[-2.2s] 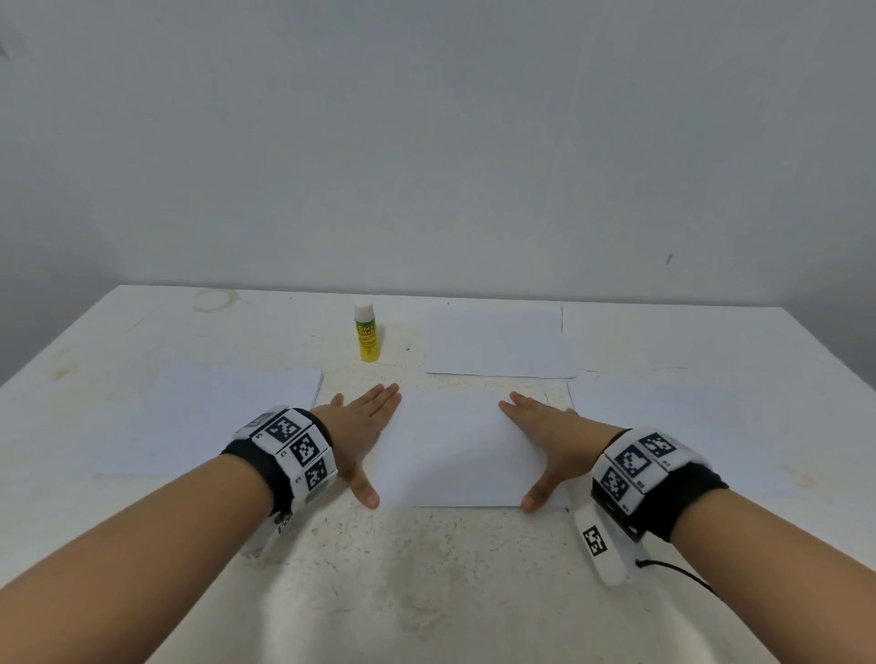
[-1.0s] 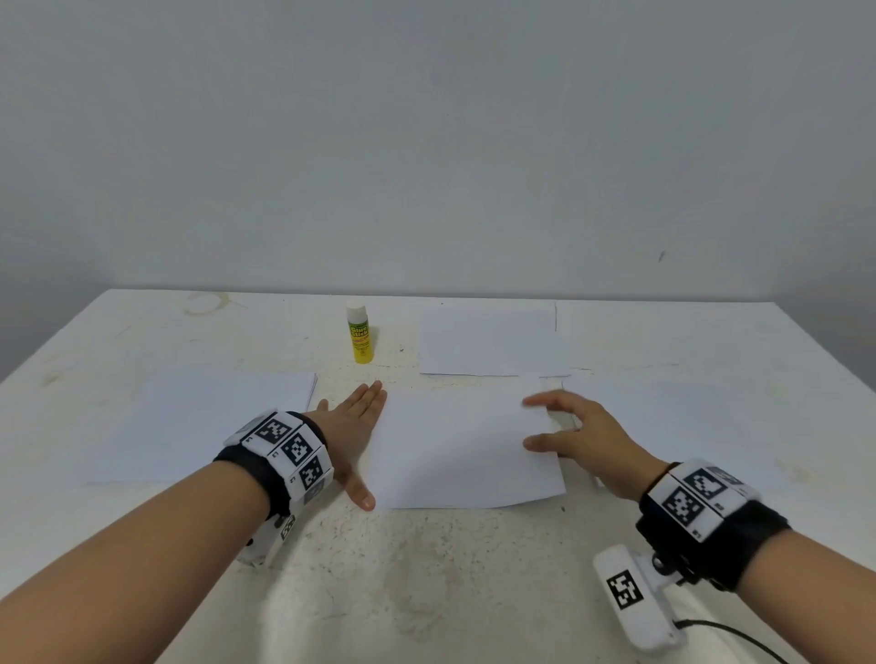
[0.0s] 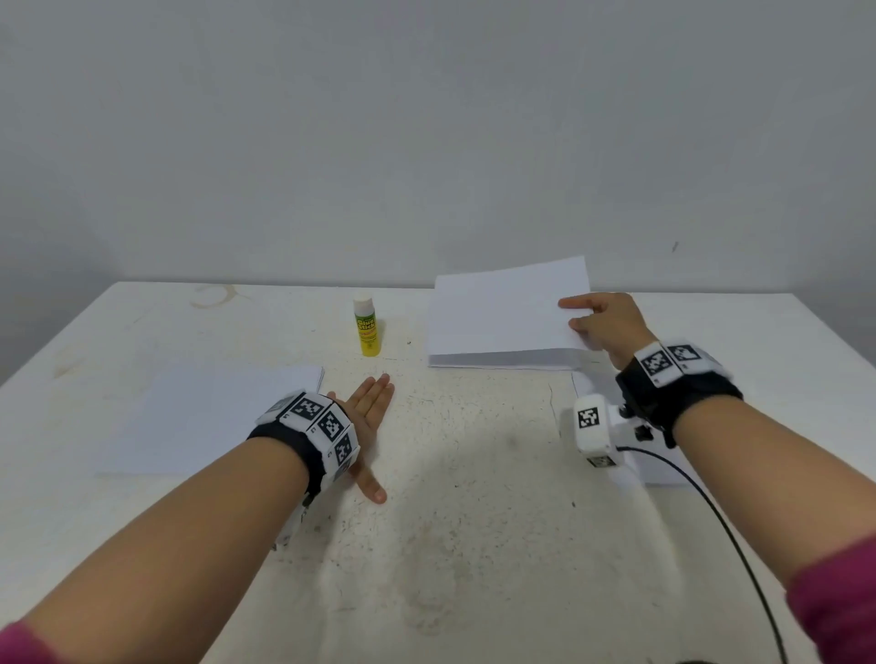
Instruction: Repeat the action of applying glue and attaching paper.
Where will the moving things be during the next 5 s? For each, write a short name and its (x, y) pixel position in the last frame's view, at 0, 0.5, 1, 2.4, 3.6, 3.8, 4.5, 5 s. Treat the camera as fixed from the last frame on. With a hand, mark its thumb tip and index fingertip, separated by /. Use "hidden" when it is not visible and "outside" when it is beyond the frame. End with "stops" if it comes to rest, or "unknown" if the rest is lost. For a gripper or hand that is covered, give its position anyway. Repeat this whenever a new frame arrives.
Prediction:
white paper sheet: (506, 311) (500, 327) (497, 328) (496, 336) stops
white paper sheet: (216, 416) (216, 416) (216, 416) (216, 416) (216, 416) (211, 416) (196, 399) (407, 439)
left hand: (381, 503)/(387, 386) (386, 505)/(388, 384) (392, 497)/(391, 384) (381, 497)/(384, 384) (293, 455)/(257, 392) (286, 446)/(260, 391) (244, 374)/(240, 350) (492, 458)/(458, 445)
right hand: (574, 321)/(561, 302) (567, 332)/(549, 318) (558, 339)/(542, 327) (552, 513)/(595, 396) (561, 525)/(594, 400) (560, 525)/(594, 400) (560, 524)/(594, 397) (555, 515)/(583, 398)

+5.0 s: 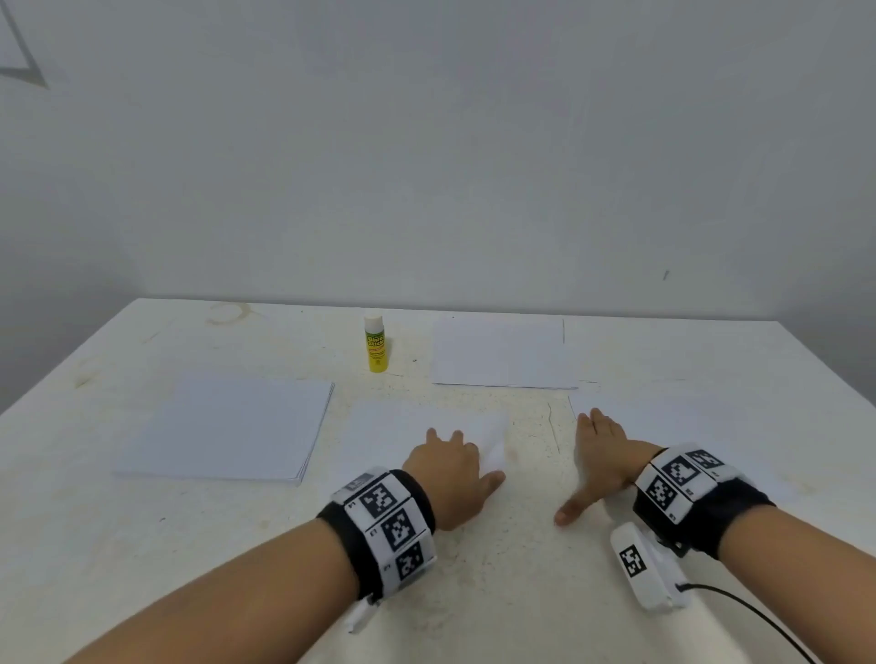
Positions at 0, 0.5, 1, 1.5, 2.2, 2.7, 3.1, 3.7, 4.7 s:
white paper sheet: (413, 449) (428, 461) (434, 460) (434, 460) (434, 460) (434, 460) (430, 468) (460, 482) (466, 481)
yellow glue stick: (375, 344) (375, 344) (375, 341) (433, 341) (490, 375) (524, 435) (543, 428) (499, 374) (558, 447)
left hand: (494, 468)/(461, 457) (428, 489)/(463, 440) (427, 492)/(445, 433) (438, 483)/(451, 425) (450, 487)/(454, 424) (450, 488)/(456, 423) (435, 471)/(445, 426) (439, 497)/(431, 432) (435, 479)/(455, 428)
right hand: (554, 523)/(580, 416) (520, 377)/(545, 374) (372, 351)/(386, 331) (414, 342)/(407, 323) (478, 390)/(484, 364) (522, 450)/(518, 431) (530, 443)/(542, 419) (489, 377)/(501, 358) (551, 460)/(545, 439)

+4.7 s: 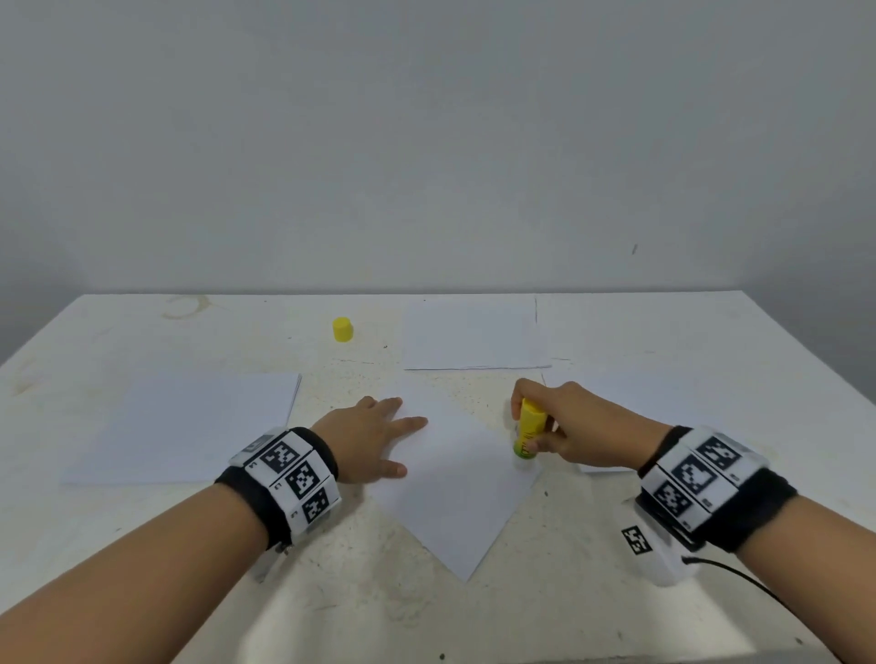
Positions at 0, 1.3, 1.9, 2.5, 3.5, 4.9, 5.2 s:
white paper sheet: (441, 467) (426, 461) (423, 477) (446, 467) (437, 453) stops
yellow glue stick: (530, 427) (488, 379) (535, 358) (464, 357) (529, 412) (342, 335) (343, 333)
left hand: (408, 467)/(427, 414) (420, 484)/(430, 422) (431, 479)/(428, 420) (416, 474)/(397, 428) (379, 466)/(398, 395) (391, 483)/(364, 406) (372, 486)/(360, 406)
right hand: (524, 441)/(517, 420) (483, 392)/(480, 368) (526, 364)/(536, 346) (454, 362)/(464, 344) (522, 429)/(518, 406) (338, 350)/(352, 317) (371, 345)/(386, 314)

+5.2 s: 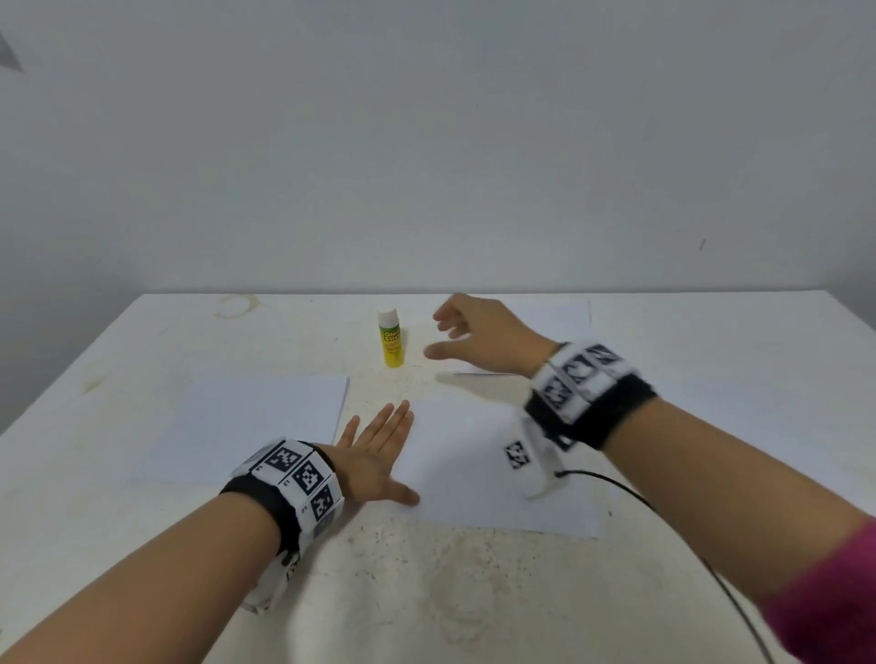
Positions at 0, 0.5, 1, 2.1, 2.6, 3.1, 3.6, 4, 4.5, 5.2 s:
white paper sheet: (725, 429) (725, 429) (737, 430) (517, 452) (516, 453) (514, 452) (506, 454) (503, 453) (496, 455) (496, 455)
left hand: (423, 496)/(409, 411) (431, 494)/(410, 413) (438, 495)/(411, 413) (454, 492)/(409, 410) (461, 505)/(411, 411) (460, 506)/(411, 410) (452, 494)/(404, 403) (442, 519)/(401, 404) (422, 506)/(397, 408) (435, 510)/(410, 407)
right hand: (424, 352)/(437, 318) (641, 489)/(679, 405) (676, 438)/(685, 410) (434, 463)/(471, 418) (433, 460)/(469, 416) (434, 465)/(472, 419) (428, 469)/(449, 434) (421, 473)/(449, 435) (452, 474)/(447, 439) (440, 490)/(426, 406)

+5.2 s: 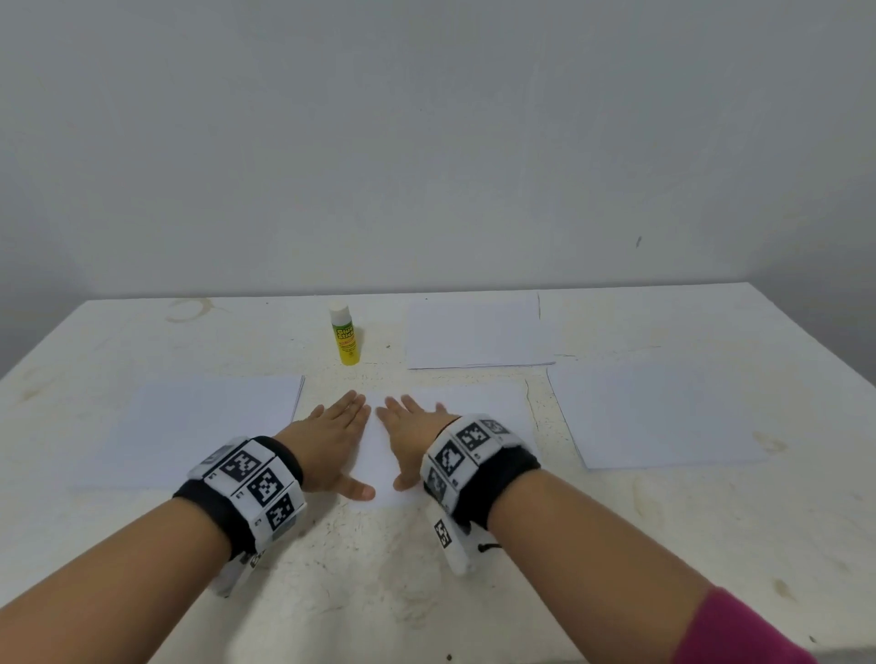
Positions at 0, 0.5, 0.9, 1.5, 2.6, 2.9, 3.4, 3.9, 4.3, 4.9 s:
left hand: (384, 497)/(364, 402) (384, 499)/(364, 403) (382, 501)/(364, 404) (385, 498)/(361, 403) (378, 516)/(363, 397) (372, 516)/(362, 395) (385, 478)/(363, 397) (375, 471)/(367, 391) (393, 477)/(366, 394) (390, 483)/(364, 398)
right hand: (394, 480)/(381, 401) (474, 453)/(483, 391) (398, 478)/(441, 398) (518, 493)/(514, 375) (473, 490)/(459, 383) (383, 484)/(381, 408) (454, 434)/(486, 404) (418, 464)/(405, 401) (415, 461)/(409, 405) (493, 439)/(505, 394)

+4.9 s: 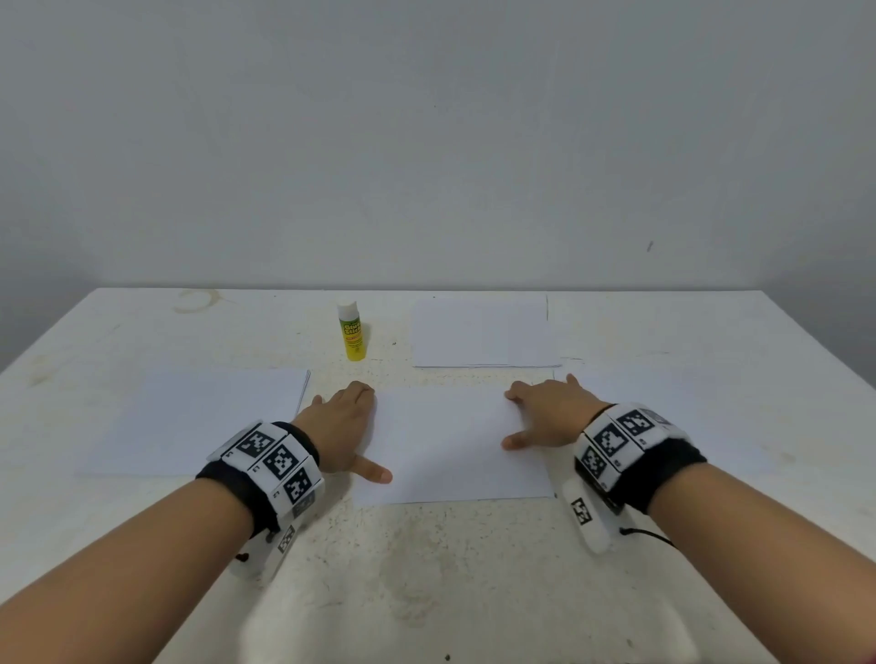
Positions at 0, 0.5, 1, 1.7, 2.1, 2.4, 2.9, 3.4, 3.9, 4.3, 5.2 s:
white paper sheet: (450, 442) (450, 442) (450, 442) (450, 442) (449, 437) (450, 442) (477, 401) (482, 320) (479, 328) (478, 331) (486, 334)
left hand: (393, 480)/(369, 394) (394, 478)/(368, 392) (391, 485)/(367, 392) (379, 496)/(367, 398) (383, 496)/(367, 397) (384, 497)/(369, 397) (388, 494)/(366, 396) (387, 494)/(368, 394) (385, 494)/(369, 393) (386, 491)/(370, 394) (388, 500)/(367, 395)
right hand: (497, 439)/(511, 395) (449, 497)/(442, 390) (529, 493)/(514, 385) (535, 492)/(515, 364) (514, 456)/(521, 340) (509, 439)/(505, 412) (539, 403)/(524, 380) (529, 324)/(518, 308) (535, 329)/(517, 321) (524, 349)/(518, 334) (536, 426)/(579, 375)

